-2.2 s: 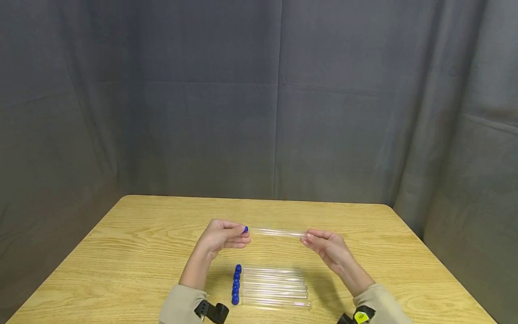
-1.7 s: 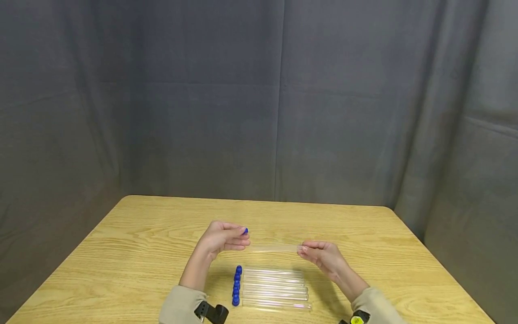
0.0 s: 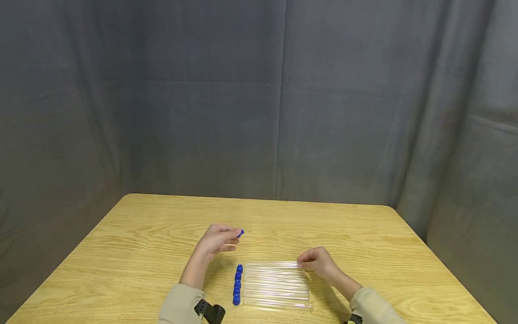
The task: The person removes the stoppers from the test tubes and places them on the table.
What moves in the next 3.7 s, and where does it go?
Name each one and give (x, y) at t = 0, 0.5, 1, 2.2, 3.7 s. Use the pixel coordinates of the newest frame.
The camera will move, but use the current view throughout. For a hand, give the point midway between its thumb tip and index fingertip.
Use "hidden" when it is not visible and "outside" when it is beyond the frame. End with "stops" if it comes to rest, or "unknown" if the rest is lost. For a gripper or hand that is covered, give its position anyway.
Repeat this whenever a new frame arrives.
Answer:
blue stopper: (241, 233) (237, 241) (237, 248) (239, 262) (239, 263)
left hand: (244, 228) (240, 235) (239, 241) (243, 252) (239, 258)

